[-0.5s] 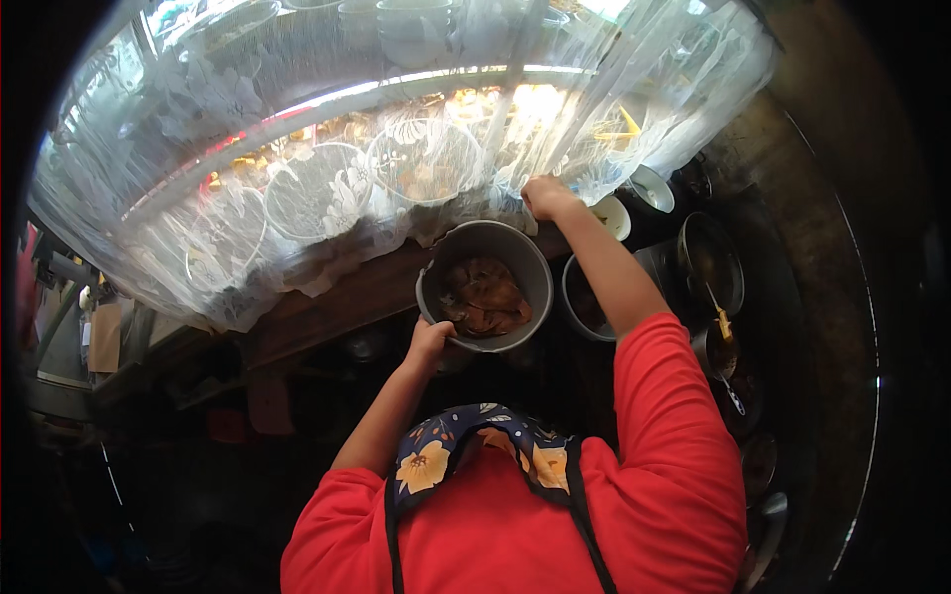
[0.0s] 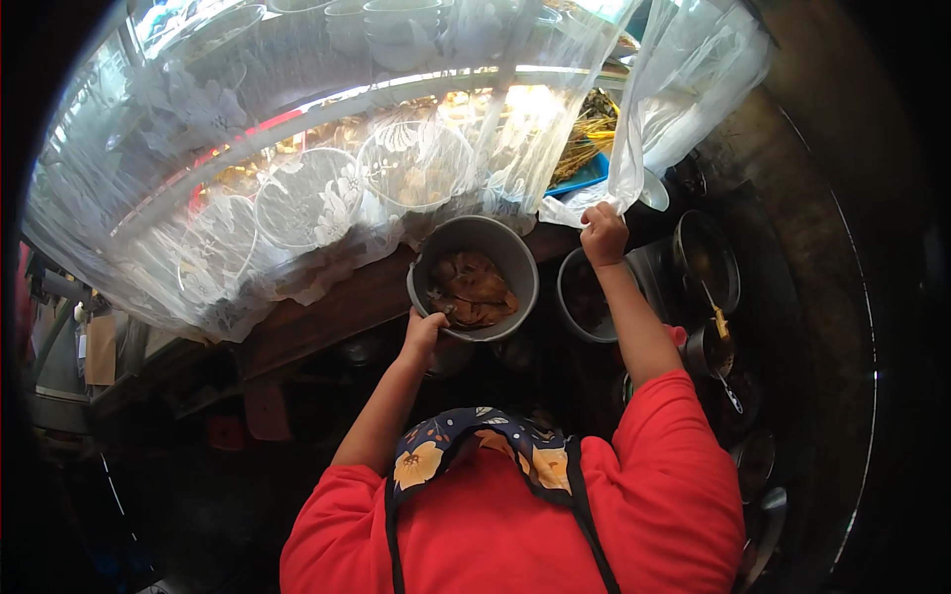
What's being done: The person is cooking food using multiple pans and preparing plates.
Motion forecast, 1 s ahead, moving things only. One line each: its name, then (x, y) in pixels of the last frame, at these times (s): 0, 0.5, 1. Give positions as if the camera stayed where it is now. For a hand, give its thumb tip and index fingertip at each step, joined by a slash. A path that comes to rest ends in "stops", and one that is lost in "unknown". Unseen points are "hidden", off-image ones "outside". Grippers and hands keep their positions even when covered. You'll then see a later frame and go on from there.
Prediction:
gray bucket of brown food: (474, 278) (447, 284) (483, 287)
white lace curtain panel: (681, 92) (671, 94) (640, 107)
left hand: (446, 323)/(438, 301) (420, 338)/(411, 314) (449, 329)/(444, 307)
right hand: (596, 220)/(590, 221) (554, 218)/(548, 220) (492, 220)/(472, 212)

